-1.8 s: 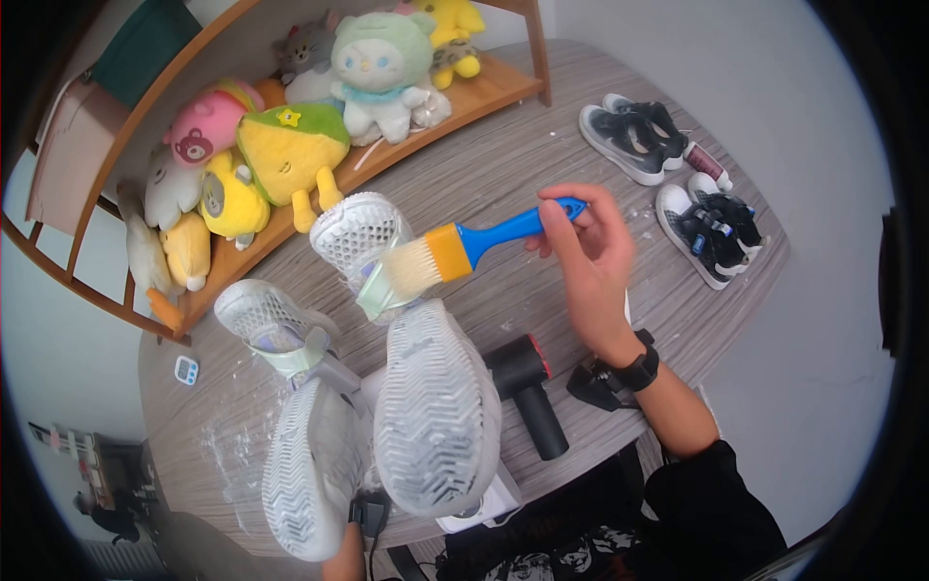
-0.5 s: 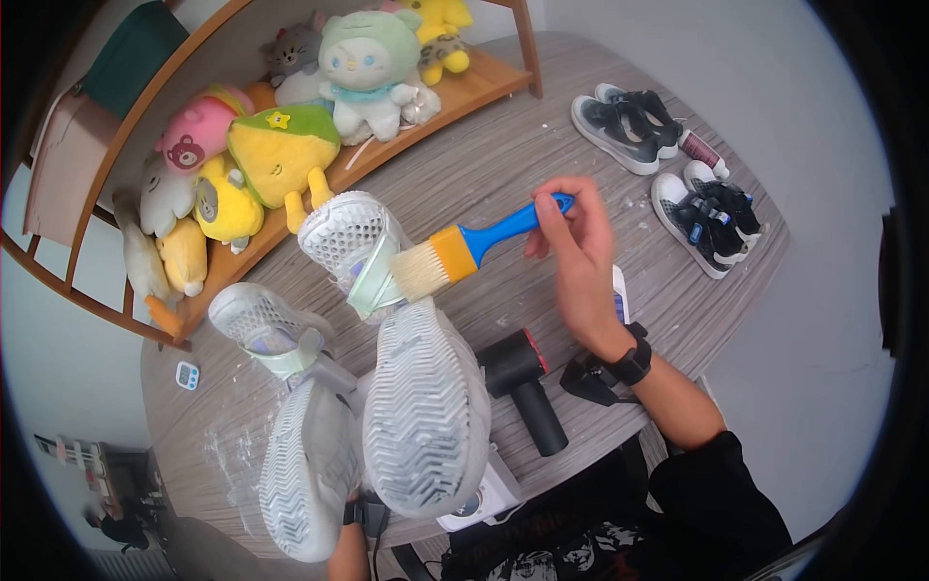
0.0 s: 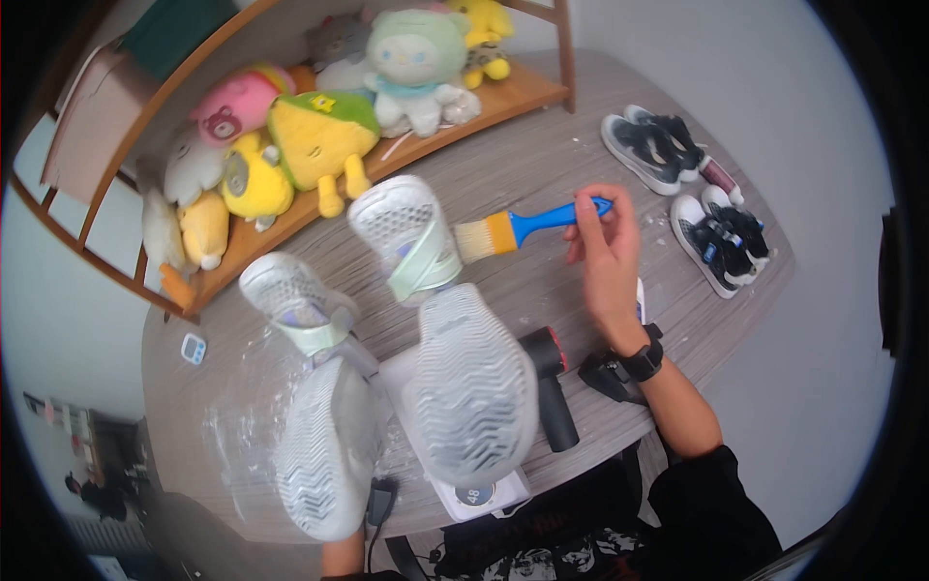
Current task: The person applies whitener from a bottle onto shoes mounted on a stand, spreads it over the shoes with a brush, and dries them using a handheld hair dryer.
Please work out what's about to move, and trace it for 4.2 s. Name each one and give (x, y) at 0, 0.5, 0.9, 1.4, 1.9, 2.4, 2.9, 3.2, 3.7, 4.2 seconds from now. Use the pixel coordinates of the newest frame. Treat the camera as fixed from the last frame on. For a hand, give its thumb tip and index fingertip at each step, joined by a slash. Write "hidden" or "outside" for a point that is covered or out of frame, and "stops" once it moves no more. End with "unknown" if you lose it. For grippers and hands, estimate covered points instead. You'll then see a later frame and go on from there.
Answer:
blue-handled paintbrush: (528, 225) (488, 200) (250, 319) (278, 278) (397, 208) (252, 357) (290, 337) (282, 311) (337, 296) (338, 256)
right hand: (580, 199)/(577, 195) (590, 175)/(601, 125) (242, 319)/(225, 266) (255, 257)/(249, 200) (410, 138)/(415, 99) (239, 349)/(226, 303) (279, 337)/(275, 288) (265, 304)/(253, 245) (334, 255)/(332, 215) (387, 211)/(378, 162)

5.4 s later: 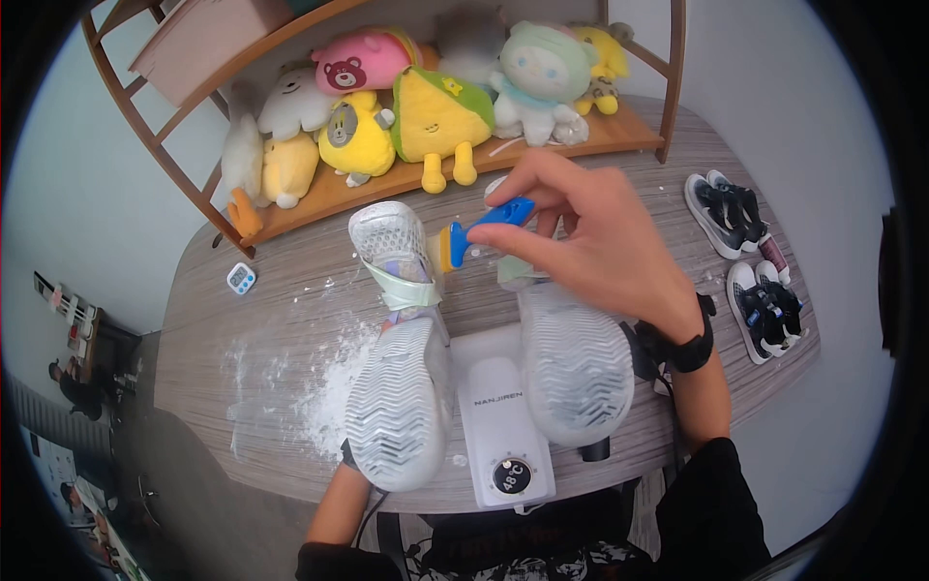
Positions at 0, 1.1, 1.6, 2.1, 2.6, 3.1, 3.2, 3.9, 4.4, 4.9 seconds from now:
blue-handled paintbrush: (473, 235) (438, 242) (415, 241) (461, 219) (434, 241) (465, 228) (443, 239) (508, 237) (477, 243) (415, 261)
left hand: (437, 335)/(440, 324) (422, 343)/(429, 335) (407, 340)/(414, 333) (407, 335)/(419, 327) (404, 341)/(418, 331) (410, 342)/(423, 330) (415, 339)/(426, 327) (440, 340)/(449, 324) (453, 341)/(459, 323) (423, 344)/(425, 323)
right hand: (486, 242)/(510, 211) (491, 262)/(491, 206) (479, 263)/(475, 222) (529, 220)/(536, 192) (490, 244)/(500, 214) (527, 228)/(538, 201) (504, 224)/(513, 200) (529, 219)/(545, 199) (501, 230)/(515, 207) (491, 235)/(492, 193)

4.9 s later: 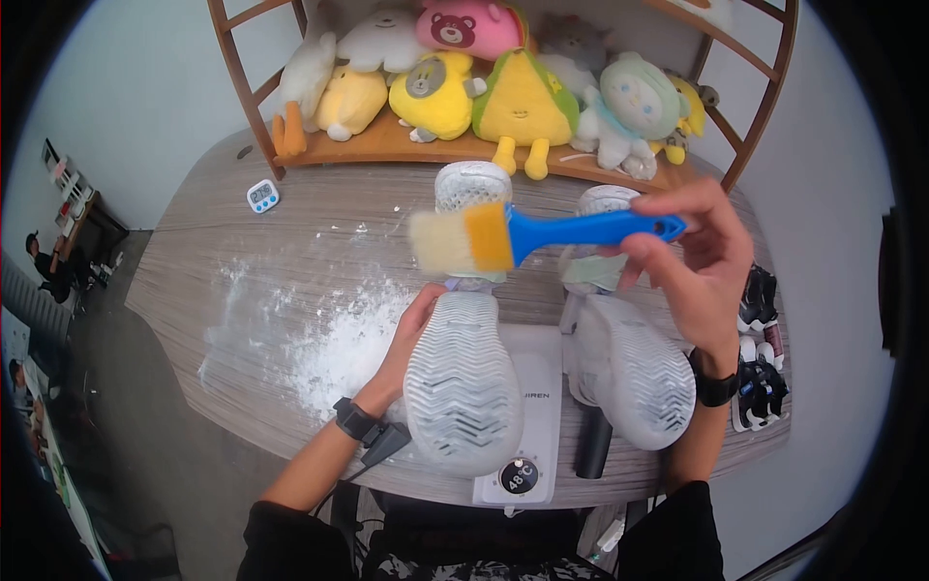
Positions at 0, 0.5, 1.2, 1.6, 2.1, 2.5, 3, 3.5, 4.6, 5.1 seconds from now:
blue-handled paintbrush: (540, 232) (551, 263) (405, 250) (332, 256) (337, 254) (323, 215) (361, 171) (366, 283) (778, 402) (583, 514)
left hand: (462, 320)/(468, 299) (447, 303)/(460, 297) (443, 304)/(461, 300) (449, 309)/(462, 301) (448, 309)/(459, 304) (449, 309)/(460, 303) (449, 310)/(460, 305) (448, 309)/(461, 304) (448, 307)/(465, 303) (463, 316)/(479, 302)
right hand: (628, 236)/(639, 199) (614, 265)/(621, 245) (440, 234)/(447, 200) (331, 235)/(332, 215) (332, 230)/(335, 207) (303, 189)/(315, 158) (321, 139)/(346, 105) (352, 264)/(358, 247) unknown

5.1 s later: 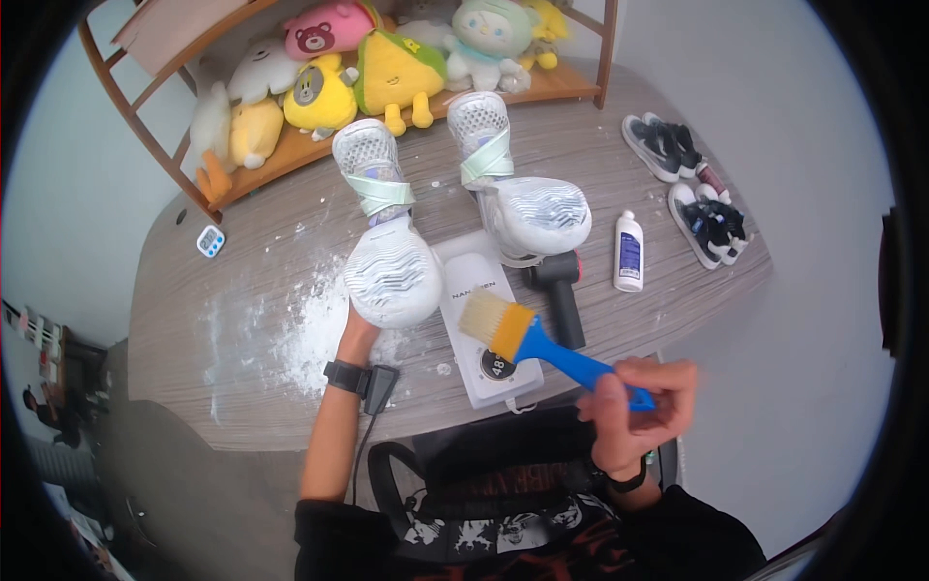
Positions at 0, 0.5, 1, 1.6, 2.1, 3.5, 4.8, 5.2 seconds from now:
blue-handled paintbrush: (546, 347) (487, 275) (476, 246) (523, 317) (503, 381) (523, 289) (554, 344) (506, 324)
left hand: (399, 252)/(409, 238) (403, 223)/(411, 213) (413, 217)/(421, 208) (418, 215)/(427, 206) (415, 220)/(424, 211) (422, 229)/(431, 223) (423, 234)/(433, 228) (418, 240)/(429, 233)
right hand: (597, 380)/(629, 370) (512, 315)/(525, 298) (512, 308)/(526, 289) (572, 376)/(603, 347) (557, 447)/(585, 428) (527, 324)/(546, 294) (552, 382)/(576, 354) (525, 374)/(555, 355)

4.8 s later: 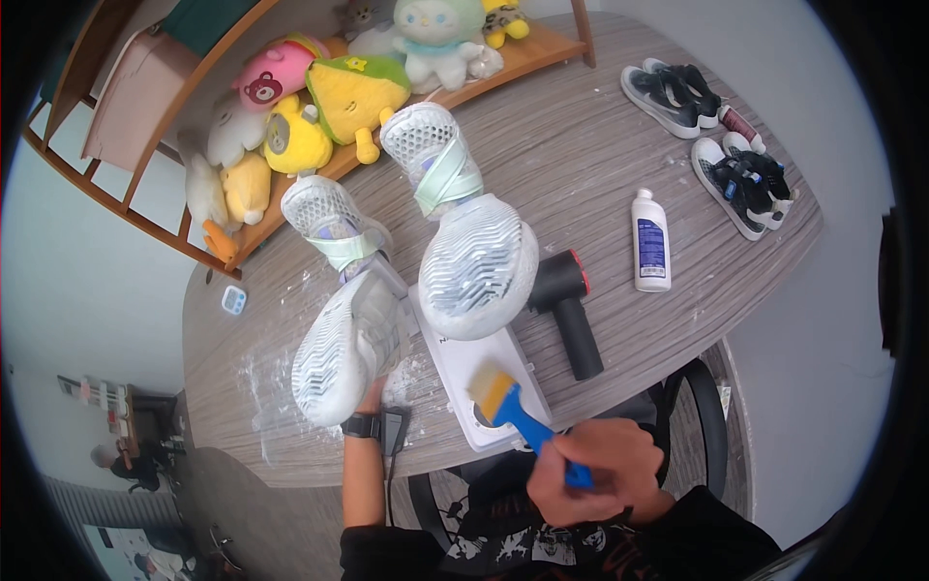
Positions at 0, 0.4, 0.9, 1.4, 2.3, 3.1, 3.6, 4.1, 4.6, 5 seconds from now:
blue-handled paintbrush: (518, 417) (467, 392) (425, 440) (405, 497) (392, 509) (326, 465) (306, 486) (278, 401) (280, 482) (339, 504)
left hand: (415, 265)/(427, 253) (412, 271)/(425, 260) (395, 290)/(406, 275) (365, 295)/(376, 281) (367, 299)/(377, 286) (368, 298)/(379, 286) (378, 292)/(383, 278) (379, 294)/(377, 279) (377, 299)/(378, 285) (379, 306)/(377, 282)
right hand: (522, 455)/(536, 436) (495, 443)/(523, 427) (465, 485)/(492, 476) (452, 549)/(453, 555) (431, 569)/outside (369, 512)/(339, 536) (344, 529)/(319, 545) (301, 423)/(272, 416) (317, 516)/(296, 541) (359, 573)/outside

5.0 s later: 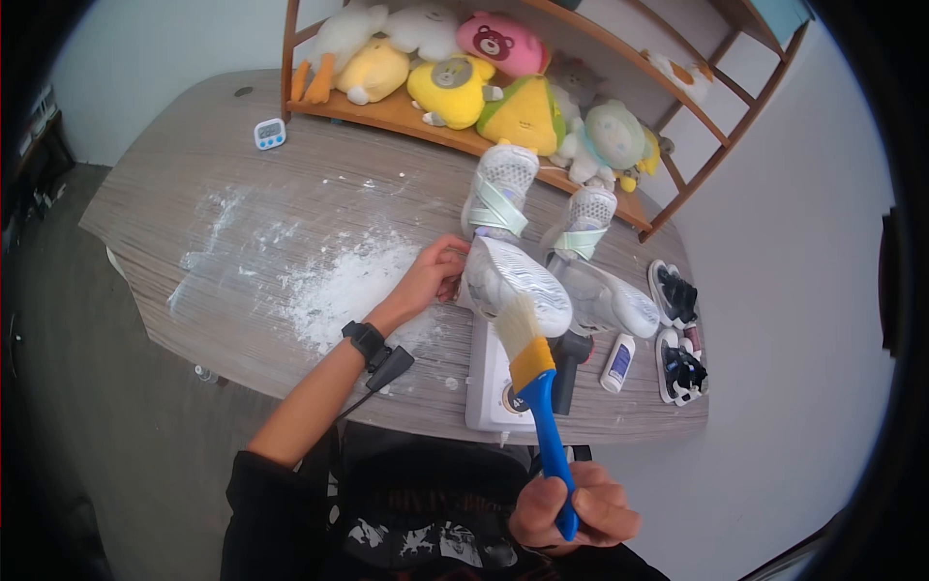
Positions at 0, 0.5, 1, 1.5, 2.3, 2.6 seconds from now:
blue-handled paintbrush: (540, 402) (590, 417) (562, 409) (602, 398) (641, 328) (641, 327)
left hand: (459, 268)/(471, 252) (458, 265)/(467, 250) (468, 261)/(480, 251) (428, 286)/(438, 274) (392, 300)/(391, 281) (389, 289)/(392, 270)
right hand: (528, 484)/(579, 498) (642, 465)/(662, 462) (597, 465)/(640, 438) (648, 436)/(661, 428) (652, 349)/(660, 347) (650, 348)/(657, 344)

